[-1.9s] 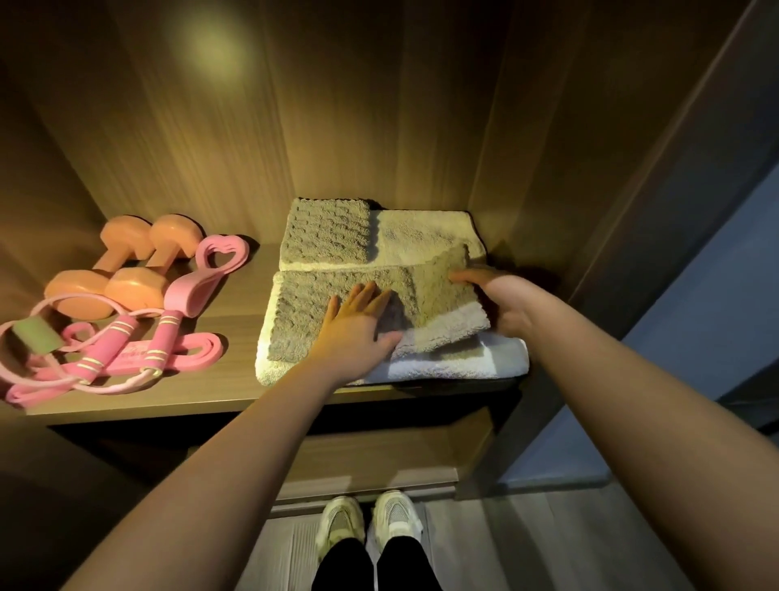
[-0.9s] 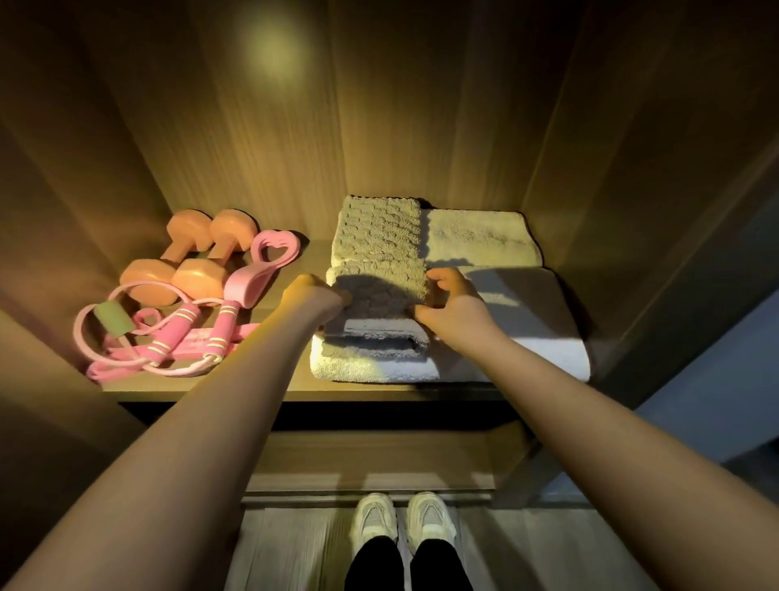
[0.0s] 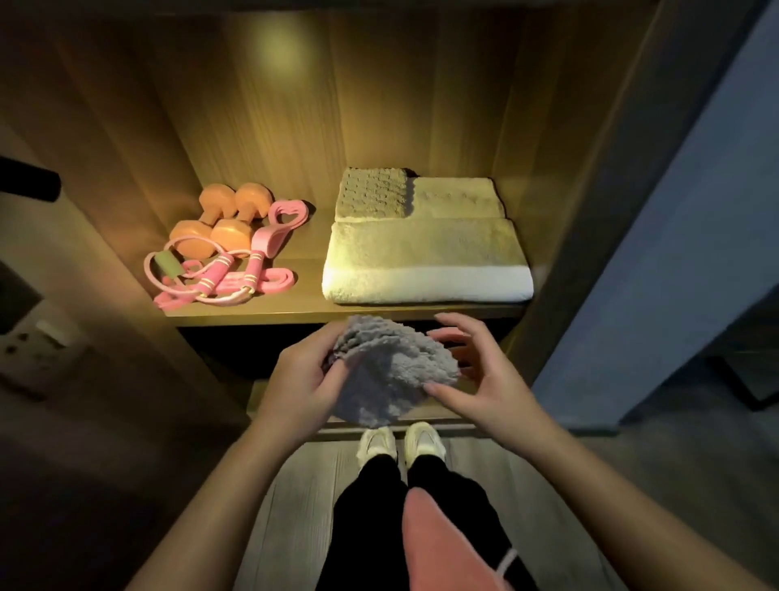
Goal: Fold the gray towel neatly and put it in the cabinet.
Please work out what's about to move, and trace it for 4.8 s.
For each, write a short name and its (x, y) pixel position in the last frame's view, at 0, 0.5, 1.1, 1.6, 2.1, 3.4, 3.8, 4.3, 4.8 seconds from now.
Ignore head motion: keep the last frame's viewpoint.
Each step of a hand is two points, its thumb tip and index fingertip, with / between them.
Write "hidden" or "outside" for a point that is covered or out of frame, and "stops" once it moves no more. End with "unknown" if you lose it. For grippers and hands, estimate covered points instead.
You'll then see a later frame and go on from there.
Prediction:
gray textured towel: (387, 368) (386, 467) (373, 459) (361, 400) (371, 393) (394, 421) (409, 432) (422, 455) (424, 479)
left hand: (358, 349)/(372, 323) (333, 457)/(354, 427) (318, 432)/(346, 406) (313, 369)/(318, 360) (316, 375)/(317, 366) (354, 391)/(363, 387) (365, 394)/(374, 405) (365, 420)/(371, 434) (352, 418)/(361, 465)
right hand: (422, 386)/(431, 319) (437, 471)/(453, 444) (421, 486)/(424, 466) (439, 479)/(450, 370) (407, 435)/(420, 380) (439, 390)/(435, 422) (458, 388)/(436, 409) (475, 393)/(467, 413) (483, 398)/(478, 432)

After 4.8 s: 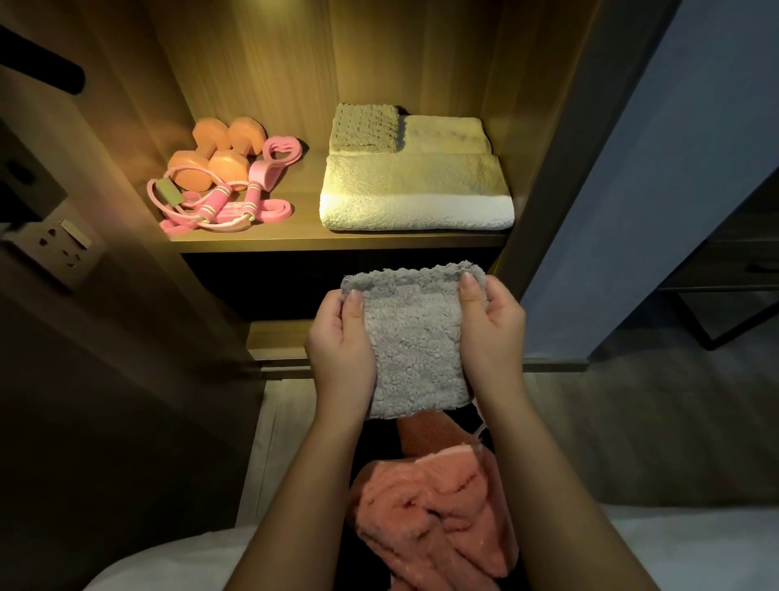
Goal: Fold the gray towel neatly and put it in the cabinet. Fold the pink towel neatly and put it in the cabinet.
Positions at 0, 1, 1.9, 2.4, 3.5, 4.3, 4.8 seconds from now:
gray textured towel: (414, 339) (424, 329) (421, 331) (391, 183) (369, 122) stops
left hand: (355, 291)/(363, 324) (387, 318)/(397, 332) (372, 301)/(380, 320) (356, 180)/(358, 184) (333, 112)/(330, 106) (349, 116)/(326, 100) (363, 173)/(340, 146)
right hand: (464, 275)/(459, 307) (467, 305)/(462, 320) (468, 296)/(465, 325) (418, 170)/(418, 173) (389, 122)/(400, 105) (389, 129)/(405, 111) (414, 177)/(427, 144)

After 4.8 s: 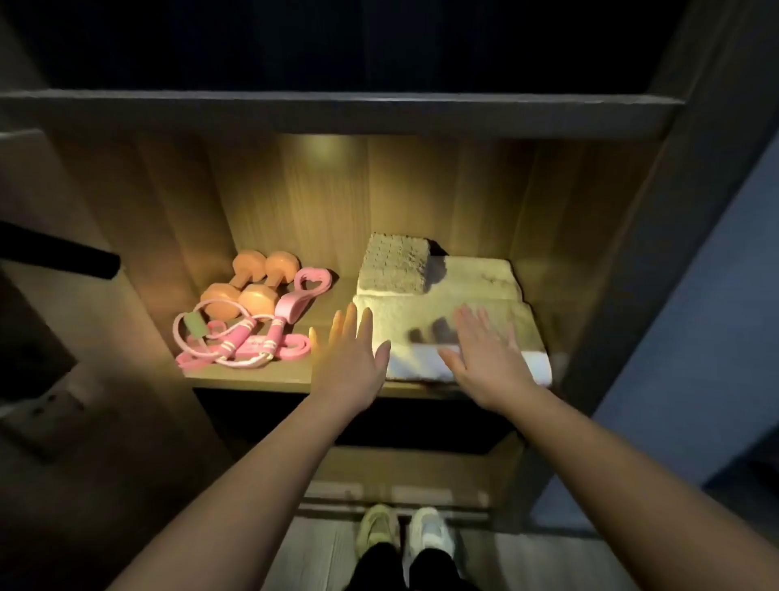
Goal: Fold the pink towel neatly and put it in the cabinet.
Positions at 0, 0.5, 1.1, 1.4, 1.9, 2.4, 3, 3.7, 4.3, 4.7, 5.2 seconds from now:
left hand: (386, 336)/(365, 304) outside/(388, 557) outside outside outside outside outside outside outside outside (294, 574)/(301, 571)
right hand: (440, 343)/(455, 305) outside/(464, 564) outside outside outside (576, 523)/(571, 532) outside outside outside (527, 563)/(511, 576) (557, 556)/(542, 566)

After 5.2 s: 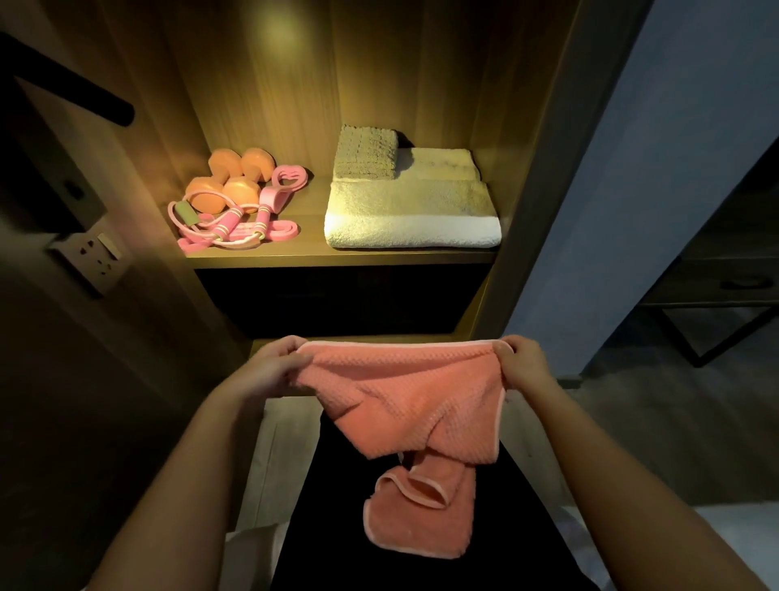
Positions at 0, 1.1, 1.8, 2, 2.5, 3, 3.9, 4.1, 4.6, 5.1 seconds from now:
pink towel: (416, 420) (417, 15) (416, 249) (415, 278) (406, 435) (420, 463) (417, 462) (418, 462) (422, 466) (415, 476)
left hand: (311, 358)/(316, 359) outside outside/(199, 20) (180, 22)/(214, 50) (304, 340)/(302, 346) (334, 398)/(335, 402) (313, 381)/(321, 391) (313, 381)/(314, 387) (336, 395)/(337, 398) (323, 409)/(324, 421)
right hand: (499, 343)/(488, 350) outside (640, 11)/(616, 39) (610, 64)/(587, 87) (496, 358)/(489, 364) (468, 391)/(468, 398) (497, 375)/(486, 381) (489, 380)/(480, 387) (469, 390)/(478, 391) (488, 402)/(493, 416)

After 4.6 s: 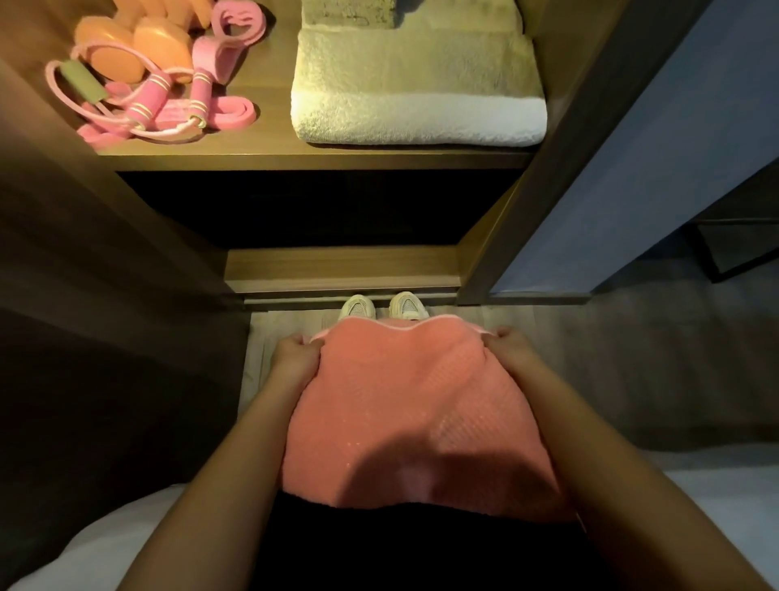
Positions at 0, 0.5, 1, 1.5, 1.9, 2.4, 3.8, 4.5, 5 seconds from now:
pink towel: (420, 417) (413, 443) (414, 441) (415, 414) (417, 351) (438, 177) (415, 273) (418, 396) (407, 362)
left hand: (321, 338)/(322, 342) (303, 365)/(305, 378) (311, 366)/(312, 378) (287, 322)/(282, 314) (231, 200)/(244, 217) outside/(172, 41) (220, 181)/(240, 208) (101, 236)/(150, 236) (266, 242)/(275, 252)
right hand: (478, 334)/(488, 331) (504, 359)/(509, 376) (499, 365)/(500, 374) (534, 317)/(538, 321) (600, 215)/(596, 228) (745, 24)/(718, 69) (613, 189)/(593, 210) (716, 265)/(651, 270) (538, 250)/(532, 261)

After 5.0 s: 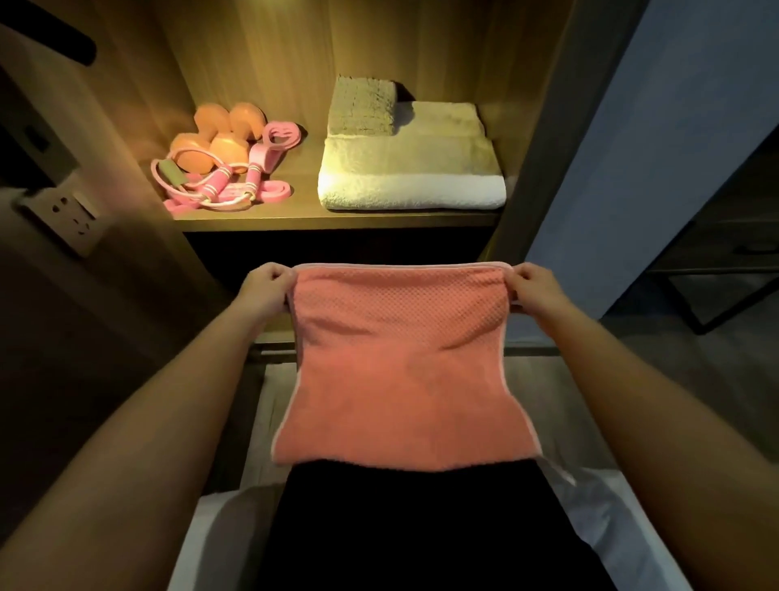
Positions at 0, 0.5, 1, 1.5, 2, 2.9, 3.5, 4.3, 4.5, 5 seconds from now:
pink towel: (404, 366) (404, 366) (405, 296) (413, 252) (419, 390) (415, 423) (409, 424) (417, 464) (415, 446) (411, 420)
left hand: (297, 269)/(302, 278) (297, 284)/(303, 291) (262, 179)/(273, 188) (180, 134)/(201, 159) (261, 218)/(272, 233) (288, 421)/(291, 420) (309, 470)/(316, 456) (319, 389)/(319, 406) (314, 374)/(307, 386) (301, 363)/(303, 380)
right hand: (502, 274)/(498, 283) (501, 277)/(494, 286) (536, 181)/(530, 190) (632, 131)/(623, 150) (559, 231)/(554, 243) (544, 394)/(539, 396) (530, 468)/(517, 452) (507, 390)/(506, 408) (517, 370)/(511, 384) (515, 362)/(504, 382)

